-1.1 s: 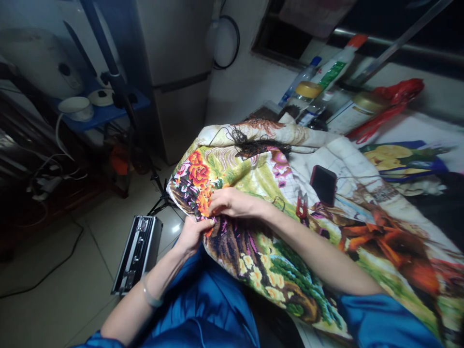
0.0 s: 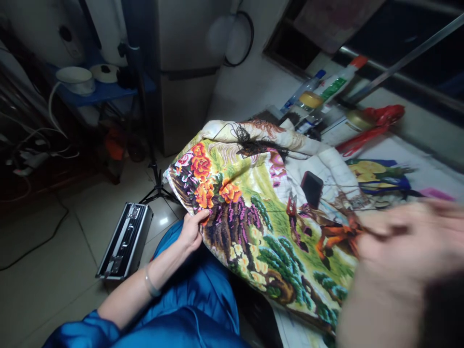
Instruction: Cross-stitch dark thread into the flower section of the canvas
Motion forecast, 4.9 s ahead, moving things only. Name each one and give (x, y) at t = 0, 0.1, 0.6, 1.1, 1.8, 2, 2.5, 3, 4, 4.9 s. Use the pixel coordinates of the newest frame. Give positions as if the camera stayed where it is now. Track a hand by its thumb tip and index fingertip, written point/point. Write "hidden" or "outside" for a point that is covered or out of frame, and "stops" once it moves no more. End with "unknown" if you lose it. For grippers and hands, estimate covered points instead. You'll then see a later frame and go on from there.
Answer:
needle with dark thread: (355, 225) (269, 201) (226, 207) (251, 170) (213, 211) (213, 210) (213, 208) (212, 208) (211, 207) (209, 205)
right hand: (358, 194)/(368, 201) (282, 203)/(282, 206) (231, 205)/(229, 213) (252, 193)/(243, 180) (217, 211)/(212, 214) (217, 210)/(213, 214) (215, 207)/(211, 211) (213, 206)/(213, 209) (224, 205)/(211, 207) (217, 207)/(210, 209)

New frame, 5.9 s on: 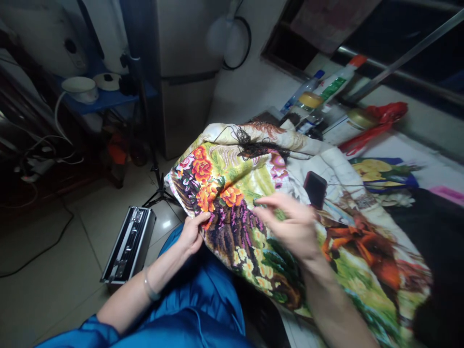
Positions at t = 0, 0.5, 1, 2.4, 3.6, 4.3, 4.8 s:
needle with dark thread: (253, 203) (236, 199) (228, 202) (215, 214) (210, 204) stops
right hand: (254, 208)/(252, 207) (236, 198)/(236, 210) (233, 205)/(224, 200) (223, 215)/(213, 214) (213, 204)/(207, 202) stops

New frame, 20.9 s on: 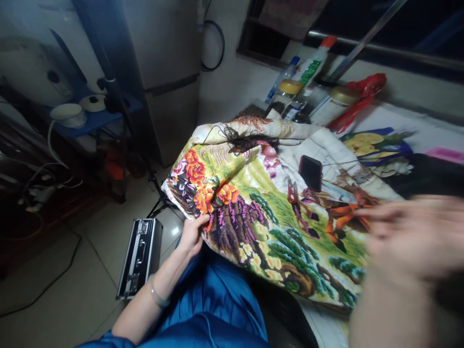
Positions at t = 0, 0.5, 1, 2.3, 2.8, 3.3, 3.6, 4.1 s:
colorful cross-stitch canvas: (284, 212) (283, 211) (283, 210) (282, 210) (281, 209) (279, 206) stops
needle with dark thread: (352, 214) (213, 218) (213, 217) (210, 216) (239, 198) (325, 185) (214, 213) (214, 214)
right hand: (382, 188)/(377, 195) (218, 217)/(211, 220) (216, 217)/(210, 221) (215, 214)/(209, 215) (251, 183)/(251, 191) (314, 171)/(313, 176) (217, 216)/(211, 218) (218, 216)/(209, 216)

